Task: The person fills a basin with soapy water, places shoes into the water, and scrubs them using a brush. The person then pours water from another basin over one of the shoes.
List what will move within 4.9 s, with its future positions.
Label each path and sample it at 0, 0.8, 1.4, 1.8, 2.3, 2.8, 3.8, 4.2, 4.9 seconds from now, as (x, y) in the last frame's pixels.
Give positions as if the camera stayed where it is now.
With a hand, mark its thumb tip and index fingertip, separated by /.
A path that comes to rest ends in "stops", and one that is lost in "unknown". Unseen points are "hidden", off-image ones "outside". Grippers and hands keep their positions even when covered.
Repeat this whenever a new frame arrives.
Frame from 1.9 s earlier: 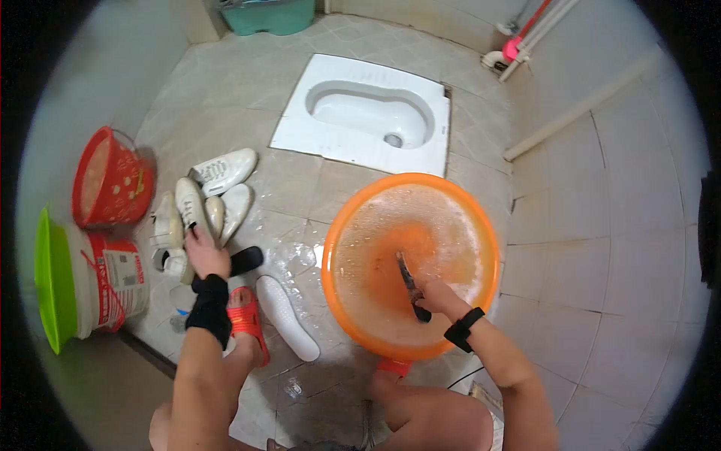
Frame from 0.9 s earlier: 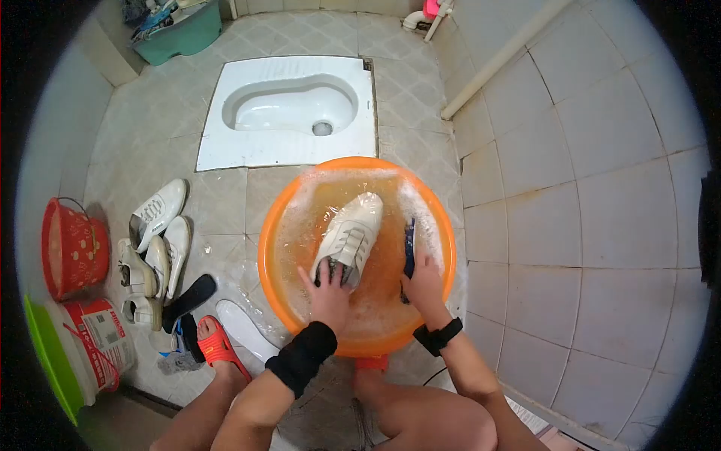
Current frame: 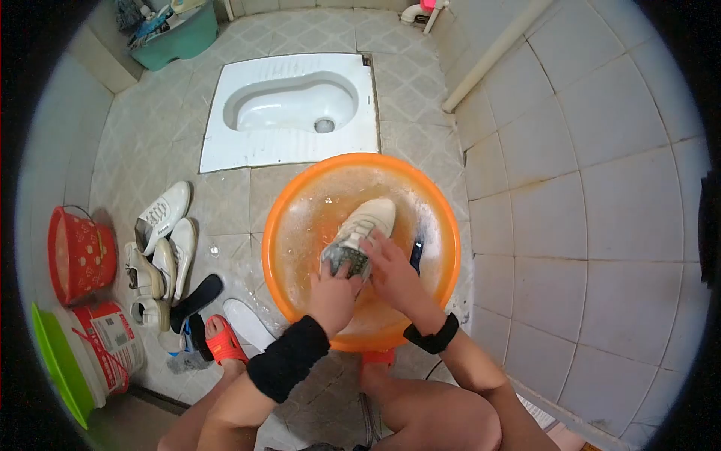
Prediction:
white sneaker with tan sole: (359, 238) (365, 239) (374, 242) (375, 259) (371, 235) (359, 250) (350, 203) (377, 203) (463, 222)
left hand: (355, 296)/(357, 288) (365, 269)/(362, 256) (348, 287)/(336, 269) (338, 259)/(349, 264) (351, 271)/(363, 270) (340, 271)/(347, 270) (340, 245)/(358, 228) (348, 255)/(347, 232) (279, 269)/(265, 249)
right hand: (371, 274)/(368, 238) (370, 259)/(380, 245) (367, 276)/(378, 252) (394, 278)/(374, 281) (371, 275)/(387, 238) (364, 278)/(371, 251) (408, 281)/(409, 219) (430, 267)/(431, 217) (487, 251)/(470, 244)

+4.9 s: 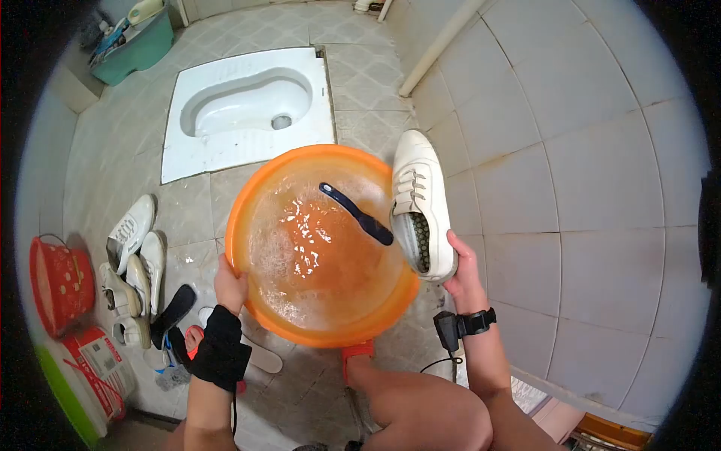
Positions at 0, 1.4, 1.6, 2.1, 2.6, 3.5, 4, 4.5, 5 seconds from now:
dark blue scrub brush: (357, 214) (357, 214) (357, 214) (315, 215) (357, 225) (457, 317) stops
white sneaker with tan sole: (421, 205) (420, 230) stops
white sneaker with tan sole: (132, 331) (122, 333) (121, 332) (111, 325) (166, 252) (299, 232) (305, 252) (303, 262) (321, 239)
orange plastic basin: (326, 246) (296, 247) stops
left hand: (244, 272)/(228, 254) (152, 311)/(132, 309) (141, 321)/(116, 321) (94, 309)/(96, 307) (171, 286)/(160, 274) (303, 296)/(300, 282) (321, 297)/(320, 290) (298, 293)/(282, 277) (317, 295)/(306, 275)
right hand: (449, 232)/(431, 227) (444, 253)/(460, 240) (429, 251)/(443, 236) (352, 244)/(352, 213) (368, 273)/(376, 240) (392, 268)/(399, 252) (318, 272)/(330, 244) (311, 282)/(309, 262) (331, 267)/(340, 229)

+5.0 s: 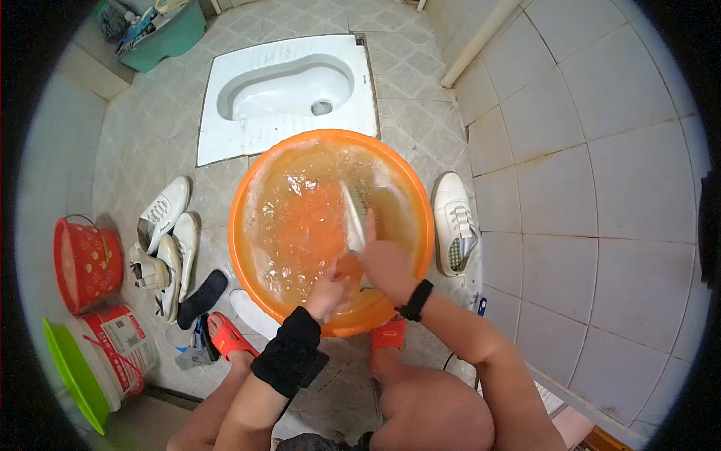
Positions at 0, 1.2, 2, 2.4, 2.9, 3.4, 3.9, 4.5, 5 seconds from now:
white sneaker with tan sole: (454, 223) (454, 223) (454, 223) (454, 223) (454, 223) (456, 223) (449, 226) (325, 235) (240, 275)
white sneaker with tan sole: (358, 225) (348, 230) (344, 247) (343, 205) (362, 172) (352, 164) (325, 232) (296, 277) (224, 374)
left hand: (350, 281)/(340, 261) (341, 281)/(337, 258) (328, 253)/(339, 250) (331, 272)/(318, 227) (335, 269)/(318, 226) (326, 260)/(309, 214) (321, 262)/(302, 234) (293, 253)/(292, 225) (207, 342)/(210, 303)
right hand: (366, 254)/(377, 217) (359, 272)/(351, 260) (365, 271)/(364, 238) (360, 252)/(357, 222) (403, 258)/(406, 240) (463, 246)/(479, 235) (476, 246)/(475, 238) (382, 262)/(387, 272) (279, 356)/(274, 336)

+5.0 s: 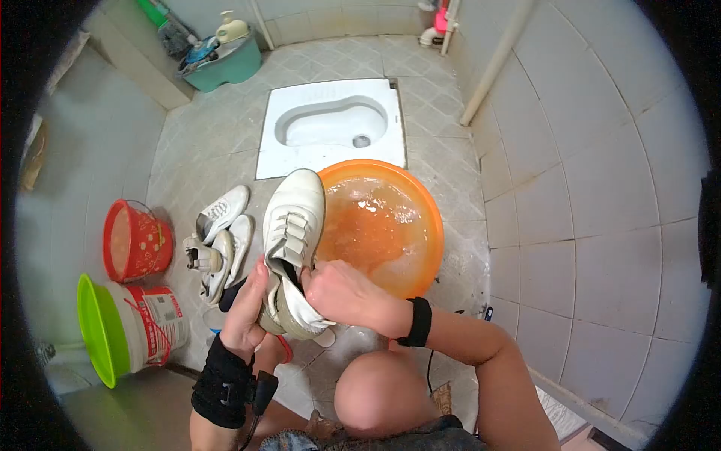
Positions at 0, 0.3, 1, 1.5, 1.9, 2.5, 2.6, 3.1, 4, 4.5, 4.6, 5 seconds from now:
white sneaker with tan sole: (294, 248) (285, 249) (246, 246) (240, 259) (242, 256) (244, 251) (244, 249) (248, 249) (251, 247) stops
white sneaker with tan sole: (270, 307) (259, 320) (224, 312) (218, 326) (217, 329) (221, 329) (223, 328) (222, 329) (223, 328) stops
orange plastic basin: (366, 240) (366, 240) (365, 239) (368, 237) (371, 226) (380, 219) (384, 216) (393, 209) (402, 206) (409, 208) (420, 207) (401, 202)
left hand: (270, 272)/(271, 261) (266, 284)/(257, 263) (222, 280)/(227, 256) (215, 292)/(221, 271) (213, 292)/(218, 267) (215, 289)/(220, 265) stops
right hand: (315, 291)/(314, 278) (297, 306)/(296, 296) (307, 292)/(324, 278) (322, 303)/(323, 298) (322, 291)/(327, 284) (335, 276)/(333, 270) (338, 272)/(336, 264) (354, 248)/(353, 237) (383, 247)/(381, 228) (416, 255)/(409, 235) (433, 255)/(426, 229) (459, 252)/(451, 217)

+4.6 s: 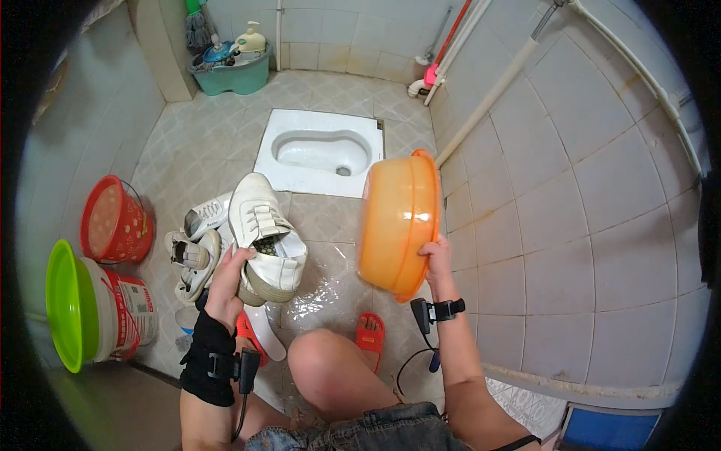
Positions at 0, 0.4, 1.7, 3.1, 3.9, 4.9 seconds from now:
white sneaker with tan sole: (267, 236) (268, 236) (294, 245) (342, 280) (367, 303) (367, 303)
white sneaker with tan sole: (251, 292) (251, 292) (273, 285) (320, 290) (335, 288) (335, 288)
orange plastic basin: (399, 225) (383, 220) (340, 248) (338, 250) (375, 266) (379, 277)
left hand: (250, 253)/(251, 240) (251, 253)/(253, 241) (281, 256)/(269, 244) (317, 272)/(306, 263) (292, 262)/(281, 251) (260, 262)/(254, 248)
right hand: (421, 250)/(416, 231) (441, 248)/(434, 224) (322, 253)/(308, 259) (374, 313)/(373, 300) (381, 338)/(380, 334) (443, 339)/(444, 322)

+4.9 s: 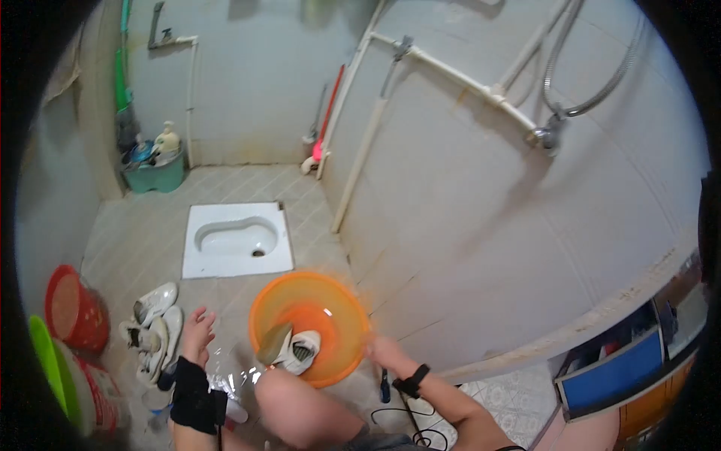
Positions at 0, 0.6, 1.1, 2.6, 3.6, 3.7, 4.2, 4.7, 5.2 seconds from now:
left hand: (212, 315)/(205, 309) (212, 313)/(204, 307) (215, 307)/(209, 303) (222, 303)/(217, 297) stops
right hand: (365, 351)/(362, 339) (546, 97)/(544, 104) (578, 122)/(562, 113) (311, 371)/(309, 365) (279, 359)/(270, 346) (279, 359)/(272, 352) (279, 355)/(266, 341) (297, 363)/(295, 345) (294, 363)/(299, 354)

